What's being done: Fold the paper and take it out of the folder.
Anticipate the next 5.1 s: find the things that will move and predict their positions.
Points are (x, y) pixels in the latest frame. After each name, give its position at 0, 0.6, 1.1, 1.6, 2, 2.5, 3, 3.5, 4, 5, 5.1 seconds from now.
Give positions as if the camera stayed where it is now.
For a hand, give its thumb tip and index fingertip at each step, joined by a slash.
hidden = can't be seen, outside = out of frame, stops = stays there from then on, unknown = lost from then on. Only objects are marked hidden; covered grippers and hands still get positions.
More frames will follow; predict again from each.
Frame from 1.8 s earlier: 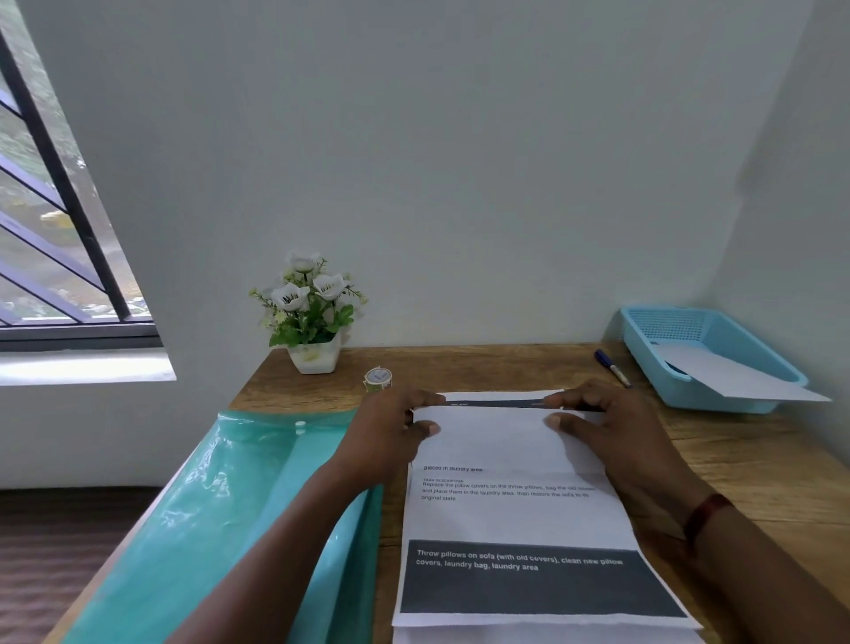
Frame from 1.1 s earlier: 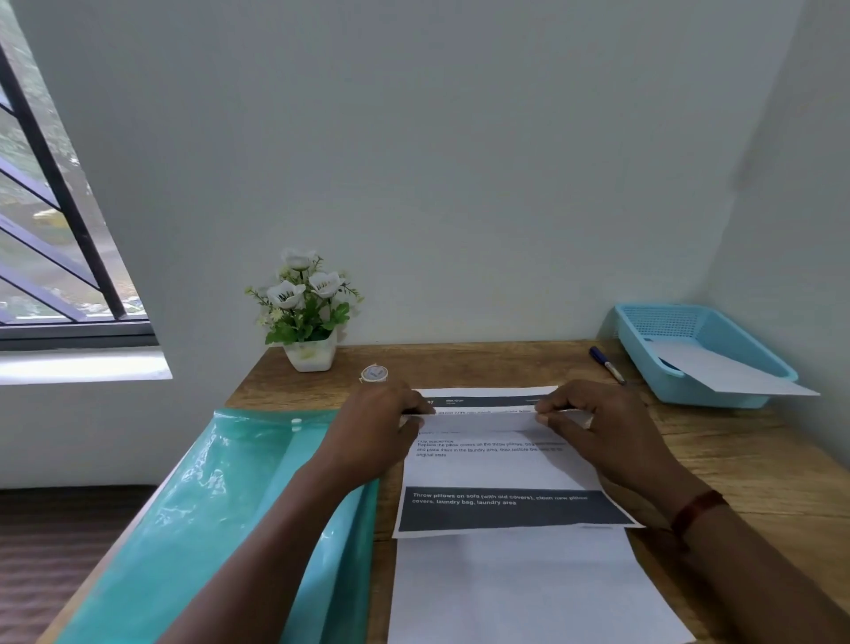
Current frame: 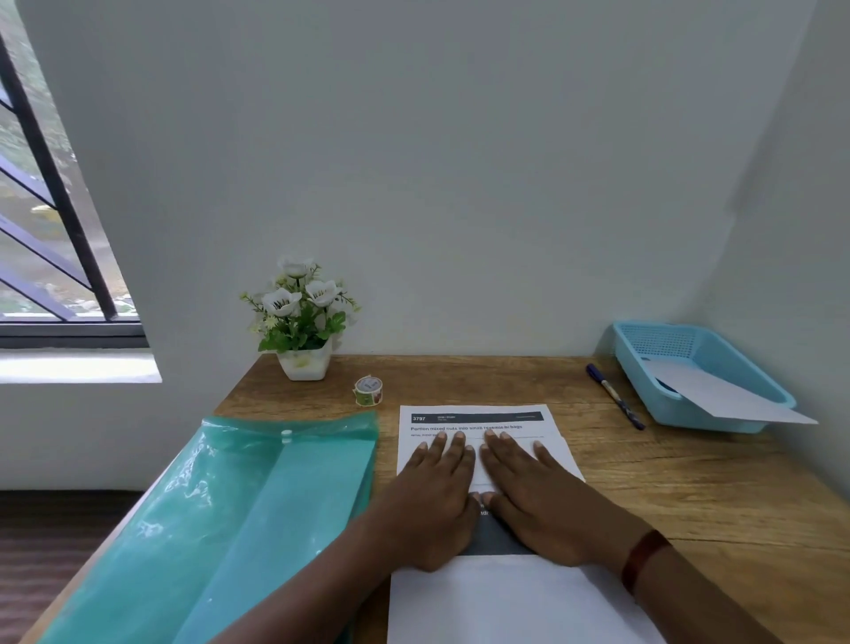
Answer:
printed paper sheet: (481, 485) (476, 485) (485, 487) (489, 479) (493, 476) (490, 458) (487, 446) (482, 460) (479, 471) (490, 467) (490, 467)
left hand: (478, 491)/(475, 439) (475, 492)/(456, 435) (475, 488)/(450, 433) (459, 473)/(444, 428) (462, 466)/(454, 403) (437, 426)/(441, 401) (444, 460)/(459, 421) (468, 482)/(448, 430) (481, 493)/(479, 441) (483, 497)/(457, 439) (484, 497)/(458, 439)
right hand: (481, 496)/(481, 440) (491, 501)/(487, 439) (505, 482)/(501, 435) (519, 473)/(513, 427) (525, 458)/(521, 403) (544, 425)/(541, 402) (532, 459)/(510, 436) (522, 482)/(511, 429) (482, 497)/(477, 441) (515, 489)/(515, 436) (515, 488)/(516, 436)

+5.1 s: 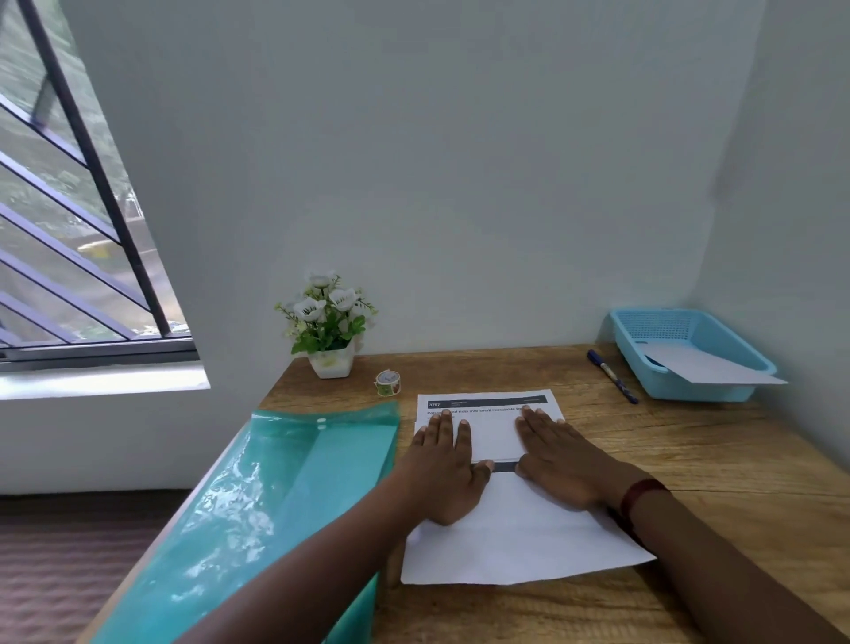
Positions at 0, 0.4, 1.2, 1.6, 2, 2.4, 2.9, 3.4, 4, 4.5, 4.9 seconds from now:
printed paper sheet: (494, 438) (492, 437) (472, 436) stops
translucent green plastic folder: (279, 505) (279, 505) (279, 505) (279, 505) (297, 526) (308, 513) (283, 489) (280, 455) (295, 454) (285, 445) (282, 448)
long white envelope: hidden hidden hidden hidden hidden hidden hidden hidden hidden (319, 460) (343, 414)
left hand: (488, 462)/(466, 417) (489, 463)/(463, 418) (356, 438)/(342, 386) (304, 468)/(275, 423) (292, 467)/(251, 450) (281, 462)/(244, 456) (225, 407)/(210, 401) (236, 358)/(233, 350) (257, 351)/(255, 342) (252, 344)/(247, 334) (249, 346)/(240, 336)
right hand: (517, 456)/(518, 413) (518, 457)/(518, 414) (421, 429)/(407, 391) (349, 460)/(338, 463) (336, 446)/(327, 432) (366, 402)/(341, 400) (357, 395)/(345, 391) (375, 376)/(370, 375) (400, 385)/(393, 384) (372, 341)/(389, 342) (406, 301)/(411, 304)

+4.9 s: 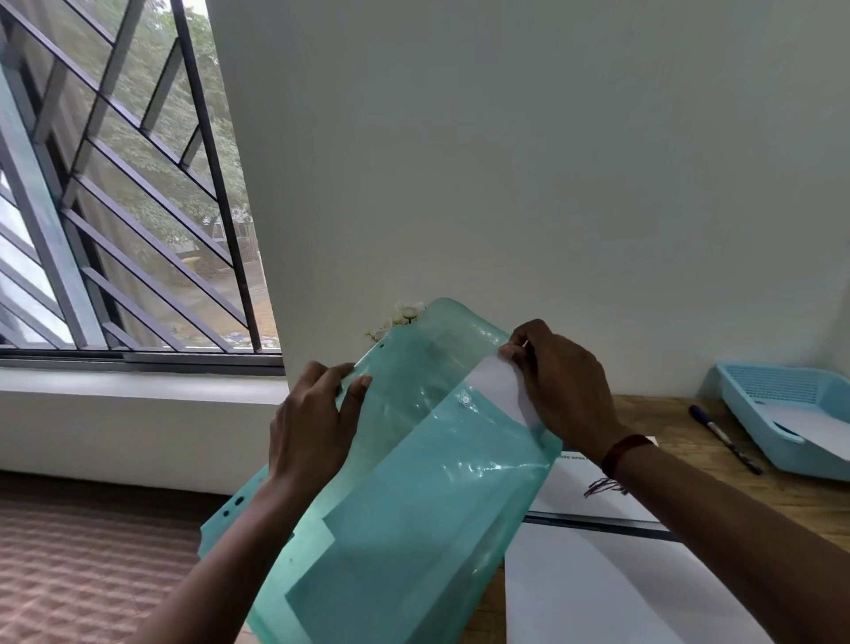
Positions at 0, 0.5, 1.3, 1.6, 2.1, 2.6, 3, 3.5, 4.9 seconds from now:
translucent green plastic folder: (396, 481) (389, 480) (401, 495) (398, 509) (401, 550) (497, 473) stops
long white envelope: (445, 451) (497, 385) (614, 328) (614, 355) (623, 449) (612, 442) (580, 450) (562, 453) (590, 507)
left hand: (362, 375)/(351, 363) (347, 379)/(336, 370) (327, 403)/(316, 400) (323, 425)/(312, 427) (330, 455)/(313, 463) (398, 426)/(371, 403) (662, 524)/(665, 386) (598, 492)/(612, 387) (572, 507)/(621, 497)
right hand: (516, 342)/(519, 345) (593, 298)/(589, 291) (791, 271)/(777, 281) (778, 346)/(769, 352) (732, 417)/(732, 422) (743, 414)/(740, 417) (708, 416)/(700, 426) (666, 418)/(640, 418) (698, 406)/(678, 423)

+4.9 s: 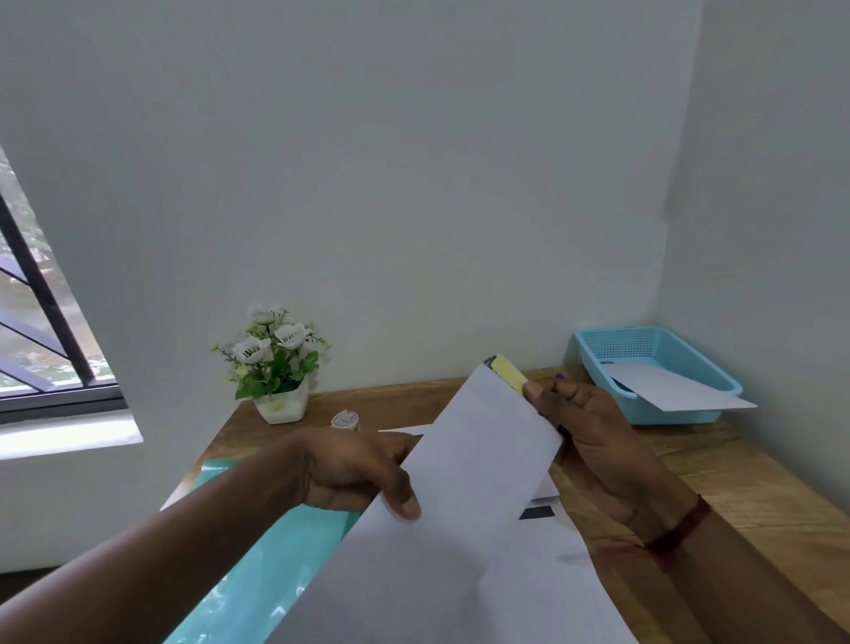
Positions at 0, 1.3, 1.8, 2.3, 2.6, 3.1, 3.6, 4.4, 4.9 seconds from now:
printed paper sheet: (542, 487) (542, 487) (542, 487) (461, 487) (455, 483) (474, 487) (516, 419) (507, 460) (489, 445)
long white envelope: (432, 518) (408, 454) (416, 434) (355, 446) (341, 456) (326, 451) (327, 450) (339, 461) (349, 465)
left hand: (411, 523)/(462, 499) (468, 507)/(460, 381) (390, 492)/(413, 379) (349, 500)/(358, 392) (342, 496)/(341, 396) (327, 502)/(324, 399) (339, 492)/(323, 386) (357, 503)/(349, 392) (371, 499)/(354, 389)
right hand: (531, 388)/(516, 408) (508, 434)/(494, 426) (489, 419)/(488, 427) (481, 490)/(472, 440) (464, 508)/(455, 448) (479, 468)/(468, 434) (534, 394)/(523, 381) (505, 429)/(500, 421) (529, 377)/(531, 367)

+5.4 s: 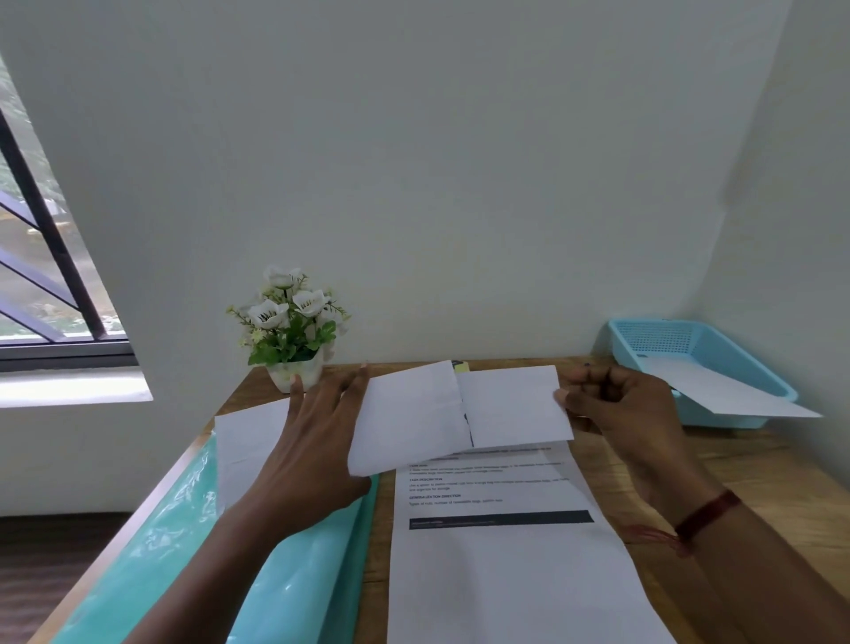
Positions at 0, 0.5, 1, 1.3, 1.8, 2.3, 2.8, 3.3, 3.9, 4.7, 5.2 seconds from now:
long white envelope: (359, 430) (378, 437) (391, 438) (397, 439) (432, 406) (468, 468) (496, 472) (542, 477) (527, 451) (524, 342) (463, 401)
left hand: (382, 474)/(363, 363) (402, 494)/(388, 371) (404, 500)/(393, 372) (412, 495)/(395, 371) (473, 454)/(426, 324) (485, 326)/(477, 309) (493, 253)/(503, 291) (526, 292)/(526, 277) (496, 255)/(496, 239) (478, 260)/(472, 302) (381, 321)/(391, 344)
right hand: (561, 394)/(567, 381) (512, 416)/(523, 396) (523, 415)/(505, 378) (513, 415)/(507, 374) (521, 374)/(529, 348) (563, 324)/(556, 295) (551, 315)/(540, 280) (553, 300)/(560, 264) (595, 265)/(606, 211) (616, 360)/(612, 264) (592, 393)/(583, 405)

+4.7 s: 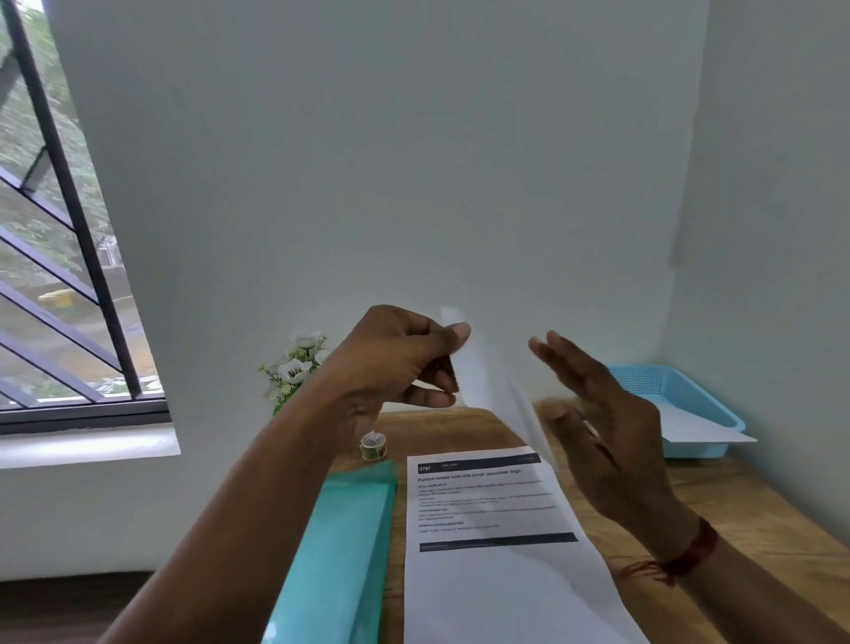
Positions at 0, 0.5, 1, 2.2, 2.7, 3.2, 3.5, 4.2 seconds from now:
long white envelope: (498, 385) (460, 434) (447, 454) (478, 528) stops
left hand: (463, 329)/(461, 357) (396, 374)/(402, 391) (358, 402)/(378, 405) (386, 510)/(380, 485) (461, 532)/(454, 483) (463, 541)/(461, 490) stops
right hand: (554, 393)/(554, 329) (565, 428)/(561, 439) (540, 471)/(538, 456) (554, 491)/(549, 470) (487, 531)/(474, 483) (484, 536)/(470, 486) (484, 538)/(470, 488) (500, 536)/(494, 481)

